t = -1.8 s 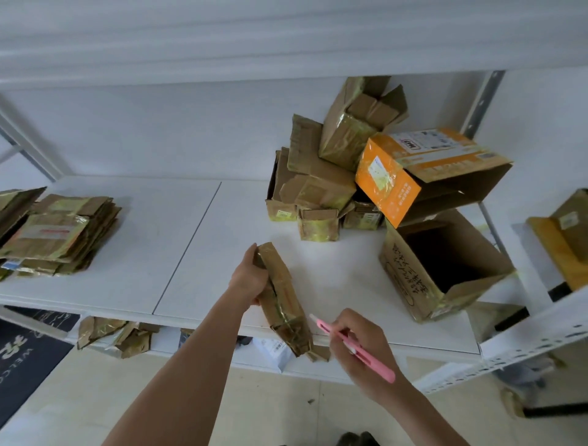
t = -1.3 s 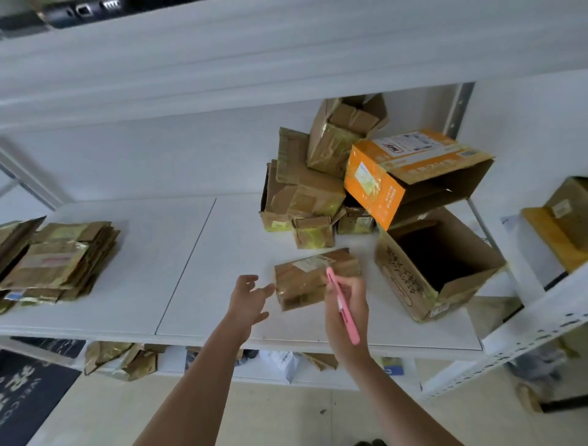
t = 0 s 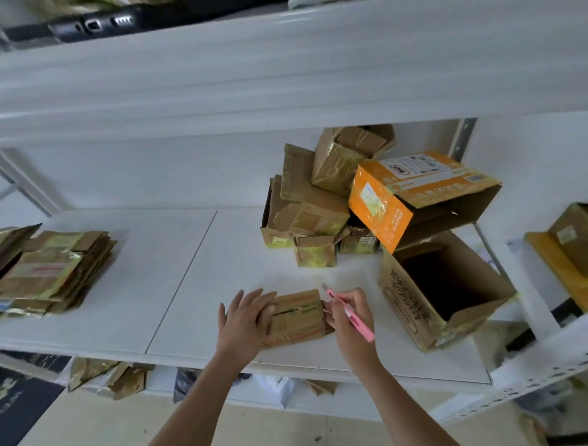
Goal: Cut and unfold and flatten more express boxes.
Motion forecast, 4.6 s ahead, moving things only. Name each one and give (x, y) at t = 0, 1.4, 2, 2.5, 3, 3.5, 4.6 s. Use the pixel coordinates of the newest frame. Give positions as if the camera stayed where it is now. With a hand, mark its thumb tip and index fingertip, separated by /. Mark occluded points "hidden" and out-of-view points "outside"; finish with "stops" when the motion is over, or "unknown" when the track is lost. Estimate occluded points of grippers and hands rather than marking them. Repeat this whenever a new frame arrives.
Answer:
pink utility knife: (351, 315) (358, 317) (371, 329) (349, 337) (304, 320) (298, 324) (317, 322)
small cardboard box with red stripe: (289, 318) (288, 319) (287, 320) (258, 322) (243, 326) (240, 324) (251, 323)
left hand: (267, 301)/(270, 284) (285, 317)/(286, 290) (282, 313)/(281, 288) (257, 295)/(237, 272) (250, 303)/(218, 287) (240, 308)/(206, 299) (252, 311)/(250, 290)
right hand: (335, 299)/(337, 304) (333, 301)/(335, 309) (340, 317)/(346, 326) (323, 316)/(325, 319) (292, 298)/(294, 303) (288, 298)/(289, 303) (300, 303)/(302, 313)

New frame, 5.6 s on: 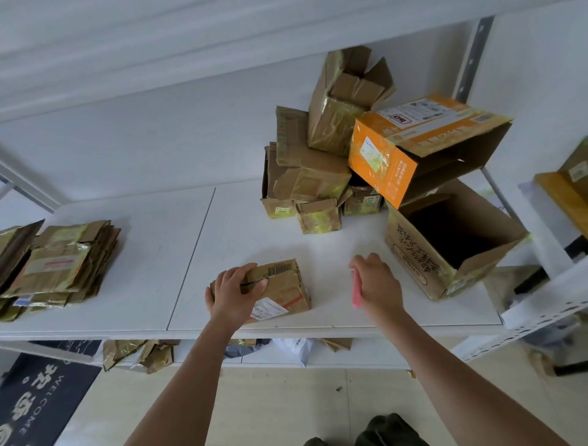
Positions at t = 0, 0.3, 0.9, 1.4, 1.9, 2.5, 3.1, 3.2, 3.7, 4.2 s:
pink utility knife: (356, 287) (359, 306) (384, 292) stops
small cardboard box with red stripe: (266, 292) (268, 291) (272, 310) (277, 305) (281, 304) (282, 325) (254, 295) (256, 284) (261, 314) (262, 318)
left hand: (261, 278)/(255, 264) (262, 277)/(256, 268) (270, 302)/(280, 280) (263, 288)/(277, 278) (281, 293)/(267, 269) (275, 300)/(276, 318) (218, 308)/(203, 292) (211, 312)/(213, 293) (222, 340)/(232, 333) (227, 351)/(229, 345)
right hand: (360, 273)/(353, 265) (358, 282)/(357, 259) (270, 287)/(289, 258) (295, 297)/(294, 266) (298, 300)/(301, 259) (301, 297)/(311, 278) (301, 267)/(294, 277) (305, 266)/(292, 252) (305, 319)/(295, 315) (289, 327)/(284, 290)

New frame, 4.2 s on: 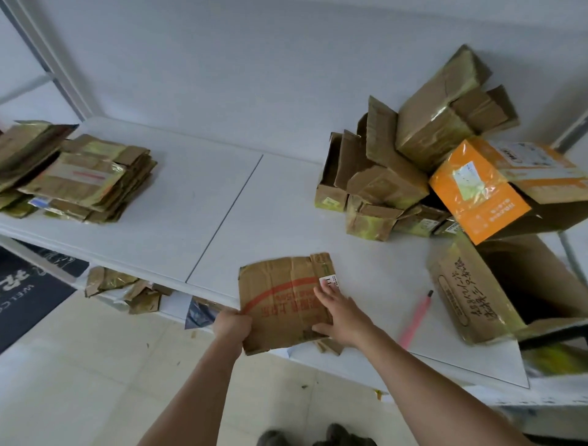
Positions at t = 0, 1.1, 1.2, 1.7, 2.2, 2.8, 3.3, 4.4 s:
small cardboard box with red stripe: (288, 303) (197, 302) (177, 310) (9, 297) (48, 187) (86, 175) (90, 176) (86, 164)
left hand: (243, 324)/(247, 319) (134, 339)/(144, 331) (112, 348)/(122, 340) outside outside (61, 189)/(68, 173) (63, 191)/(71, 173) (221, 223)/(226, 194)
right hand: (313, 321)/(316, 283) (240, 282)/(240, 284) (224, 287)/(220, 297) (26, 284)/(59, 267) (58, 200)/(79, 177) (86, 180)/(108, 162) (94, 187)/(121, 173) (270, 251)/(293, 231)

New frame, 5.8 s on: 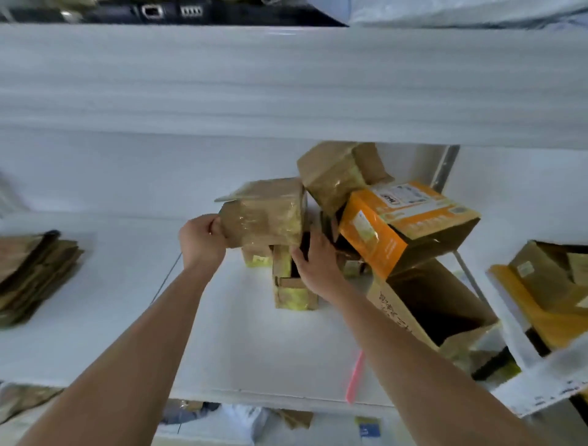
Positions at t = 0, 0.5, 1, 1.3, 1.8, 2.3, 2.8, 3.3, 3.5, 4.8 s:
pink utility knife: (356, 374) (356, 374) (356, 374) (356, 374) (357, 365) (297, 310) (262, 291) (260, 301) (273, 322) (366, 352)
long cardboard box with yellow tape: (264, 214) (193, 281) (183, 303) (231, 339) (257, 340) (259, 347) (257, 348) (256, 349) (254, 350) (263, 334)
left hand: (209, 229)/(216, 240) (177, 361)/(181, 369) (142, 308)/(149, 315) (226, 321)/(218, 312) (244, 334)/(236, 326) (245, 343)/(225, 336) (245, 340)/(228, 334) (244, 339)/(228, 335) (243, 339)/(229, 336) (284, 346)/(273, 310)
right hand: (293, 242)/(308, 223) (199, 281)/(216, 267) (210, 326)/(203, 299) (274, 360)/(256, 331) (366, 361)/(355, 345) (274, 299)/(272, 294) (244, 287)/(242, 288) (246, 298)/(244, 301) (252, 324)/(256, 330) (347, 331)/(342, 332)

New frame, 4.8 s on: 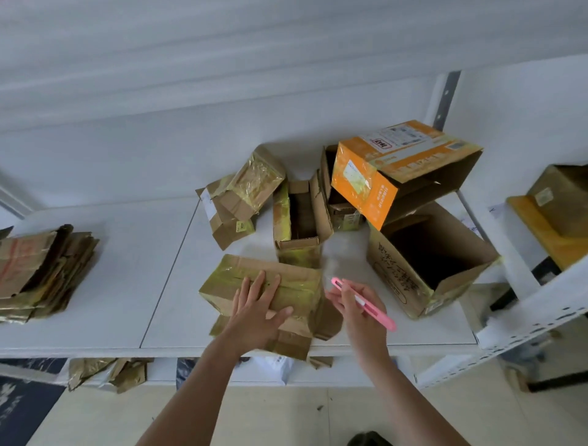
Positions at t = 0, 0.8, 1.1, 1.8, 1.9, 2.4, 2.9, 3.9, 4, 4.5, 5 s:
pink utility knife: (364, 303) (352, 310) (349, 329) (349, 306) (346, 310) (357, 325) (344, 310) (316, 325) (319, 329) (347, 309) (328, 300)
long cardboard box with yellow tape: (266, 296) (265, 296) (264, 297) (264, 296) (264, 296) (264, 296) (263, 298) (247, 328) (250, 330) (248, 309) (244, 311)
left hand: (288, 304)/(276, 273) (291, 303)/(277, 271) (290, 303)/(277, 271) (290, 303)/(275, 271) (290, 304)/(275, 272) (273, 288)/(284, 275) (280, 304)/(279, 313) (256, 297)/(205, 288) (267, 303)/(212, 287) (247, 329)/(266, 273) (265, 317)/(268, 282)
right hand: (344, 286)/(340, 287) (336, 293)/(332, 299) (331, 311)/(328, 316) (335, 290)/(331, 294) (335, 292)/(331, 297) (340, 305)/(335, 308) (330, 293)/(328, 296) (302, 301)/(299, 303) (304, 306)/(303, 306) (333, 286)/(331, 288) (309, 284)/(307, 288)

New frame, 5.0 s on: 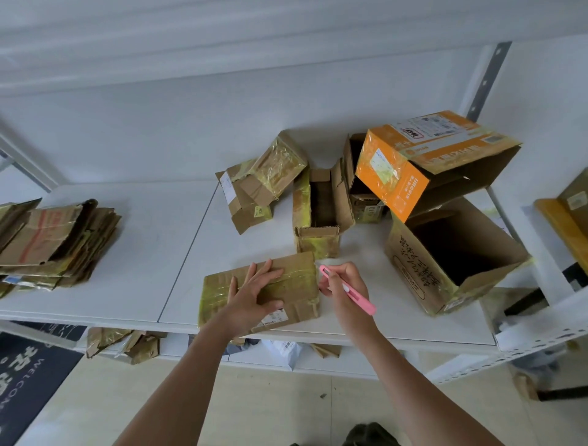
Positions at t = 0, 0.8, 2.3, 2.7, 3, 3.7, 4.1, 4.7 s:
pink utility knife: (347, 289) (353, 311) (363, 309) (361, 291) (352, 286) stops
long cardboard box with yellow tape: (261, 293) (260, 293) (259, 295) (260, 295) (259, 296) (236, 291) (236, 293) (243, 291)
left hand: (281, 301)/(285, 267) (280, 300)/(284, 265) (279, 303)/(283, 267) (285, 298)/(285, 268) (287, 290)/(284, 268) (233, 293)/(224, 299) (226, 300)/(222, 300) (217, 307)/(216, 304)
right hand: (328, 271)/(325, 276) (333, 295)/(332, 301) (337, 297)/(337, 307) (369, 294)/(360, 269) (311, 269)/(305, 247) (247, 291)/(257, 263) (248, 286)/(258, 283) (275, 274)/(285, 285)

